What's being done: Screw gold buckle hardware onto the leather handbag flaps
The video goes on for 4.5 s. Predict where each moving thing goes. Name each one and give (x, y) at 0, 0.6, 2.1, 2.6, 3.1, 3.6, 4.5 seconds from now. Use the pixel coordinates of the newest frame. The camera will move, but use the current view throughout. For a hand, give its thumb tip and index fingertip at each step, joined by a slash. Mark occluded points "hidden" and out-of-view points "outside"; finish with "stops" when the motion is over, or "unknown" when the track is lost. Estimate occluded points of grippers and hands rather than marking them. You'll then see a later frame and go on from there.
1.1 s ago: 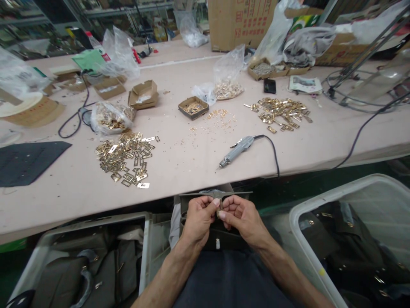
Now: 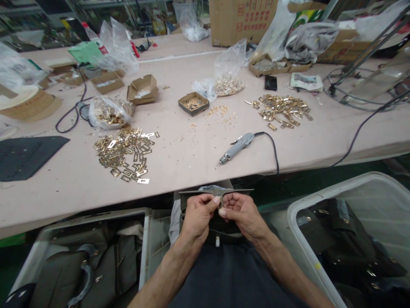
olive leather handbag: (216, 225) (216, 228) (220, 235) (211, 231) (193, 234) stops
gold buckle front piece: (221, 204) (221, 204) (215, 202) (200, 199) (188, 197) hidden hidden
left hand: (225, 198)/(219, 207) (223, 199)/(219, 207) (219, 201)/(221, 205) (205, 199)/(206, 204) (188, 202)/(195, 206) (187, 201)/(193, 204) (188, 200)/(192, 200)
right hand: (220, 213)/(222, 205) (220, 212)/(223, 211) (214, 192)/(215, 201) (200, 192)/(199, 198) (146, 161)/(149, 154) (132, 164)/(133, 161) (136, 163)/(130, 162)

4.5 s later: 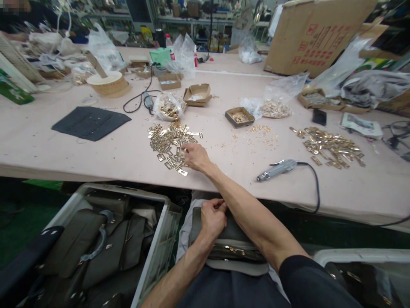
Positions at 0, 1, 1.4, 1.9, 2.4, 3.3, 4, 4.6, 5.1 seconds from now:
olive leather handbag: (229, 238) (245, 229) (245, 230) (245, 234) stops
gold slotted buckle plate: (186, 151) (243, 194) (243, 196) (241, 198) (239, 196) (238, 197) (241, 201) (247, 204) (244, 200)
left hand: (227, 203)/(230, 205) (244, 197)/(242, 197) (244, 196)/(243, 200) (242, 198)/(242, 196) (241, 198)/(241, 194) (244, 200)/(244, 198) (244, 201)/(243, 201) (248, 207)/(250, 205) (248, 205)/(246, 201)
right hand: (188, 155)/(183, 153) (248, 188)/(245, 184) (246, 191)/(245, 189) (242, 191)/(239, 189) (244, 190)/(240, 189) (243, 191)/(239, 192) (243, 190)/(240, 191) (253, 201)/(248, 201) (250, 202)/(245, 199)

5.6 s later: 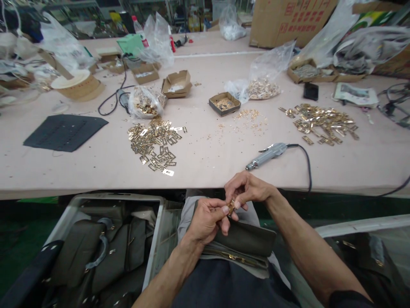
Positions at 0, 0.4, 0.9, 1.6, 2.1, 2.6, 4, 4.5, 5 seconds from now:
olive leather handbag: (234, 240) (228, 232) (229, 229) (231, 232) (231, 235) (227, 234) (225, 229) (222, 227) (219, 230)
gold slotted buckle plate: (231, 206) (224, 197) (228, 191) (227, 198) (225, 200) (225, 198) (221, 190) (219, 190) (214, 192)
gray corded electric screwdriver: (267, 156) (267, 156) (267, 156) (267, 156) (267, 156) (267, 156) (267, 156) (272, 153) (254, 149)
left hand: (231, 206)/(234, 210) (225, 193)/(227, 195) (230, 193)/(233, 193) (231, 194)/(232, 194) (229, 197)/(233, 199) (229, 198)/(232, 203) (222, 191)/(226, 195) (221, 190)/(225, 196) (217, 191)/(221, 196)
right hand: (236, 208)/(228, 203) (222, 190)/(221, 190) (230, 185)/(227, 186) (230, 188)/(223, 191) (228, 195)/(226, 200) (227, 195)/(223, 194) (265, 151)/(283, 152) (272, 145)/(275, 145) (255, 136)/(259, 139)

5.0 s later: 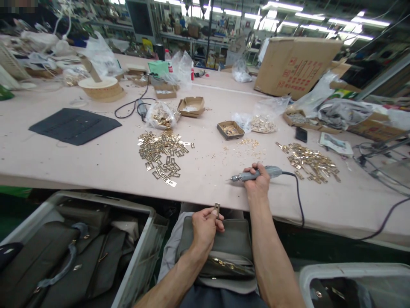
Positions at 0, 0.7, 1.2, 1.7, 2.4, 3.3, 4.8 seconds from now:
gray corded electric screwdriver: (256, 175) (242, 169) (240, 168) (242, 169) (243, 171) (242, 172) (241, 195)
right hand: (258, 163)/(260, 166) (242, 158)/(245, 162) (240, 157)/(243, 162) (242, 158)/(244, 163) (242, 160)/(245, 163) (242, 161)/(245, 164) (216, 199)/(224, 195)

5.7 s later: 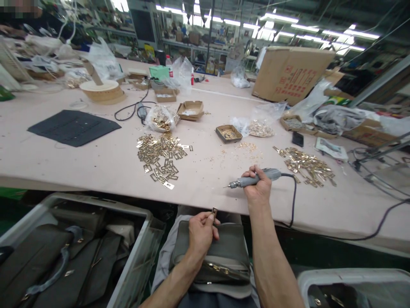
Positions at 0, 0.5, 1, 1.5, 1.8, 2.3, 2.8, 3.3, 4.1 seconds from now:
gray corded electric screwdriver: (255, 179) (234, 181) (245, 175) (239, 179) (245, 178) (238, 176) (248, 170) stops
right hand: (255, 167)/(258, 169) (232, 171)/(234, 172) (245, 165)/(249, 166) (236, 171)/(238, 170) (243, 169)/(244, 168) (236, 166)/(237, 166) (246, 160)/(251, 162) (248, 162)/(252, 166) (247, 163)/(252, 167)

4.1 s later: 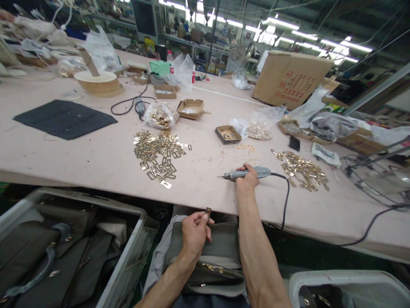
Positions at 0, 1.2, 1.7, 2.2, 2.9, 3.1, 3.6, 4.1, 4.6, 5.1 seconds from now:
olive leather handbag: (207, 254) (206, 255) (206, 260) (208, 259) (211, 256) (213, 259) (214, 260) stops
gold slotted buckle plate: (208, 211) (207, 211) (209, 214) (209, 214) (209, 212) (214, 213) (215, 215) (214, 216) stops
gray corded electric screwdriver: (248, 174) (249, 174) (255, 196) (251, 210) (280, 215) (282, 217) (263, 218) (262, 221) stops
left hand: (209, 212)/(210, 218) (209, 213)/(210, 218) (209, 218)/(213, 217) (210, 219)/(213, 217) (214, 220)/(212, 214) (217, 220)/(219, 219) (216, 220)/(219, 221) (216, 220)/(217, 221) (212, 223)/(217, 220) (211, 222)/(215, 219)
right hand: (246, 165)/(251, 169) (247, 165)/(253, 170) (250, 182)/(256, 183) (240, 200)/(245, 201) (267, 204)/(271, 206) (268, 205)/(272, 206) (249, 206)/(252, 208) (246, 210)/(249, 211) stops

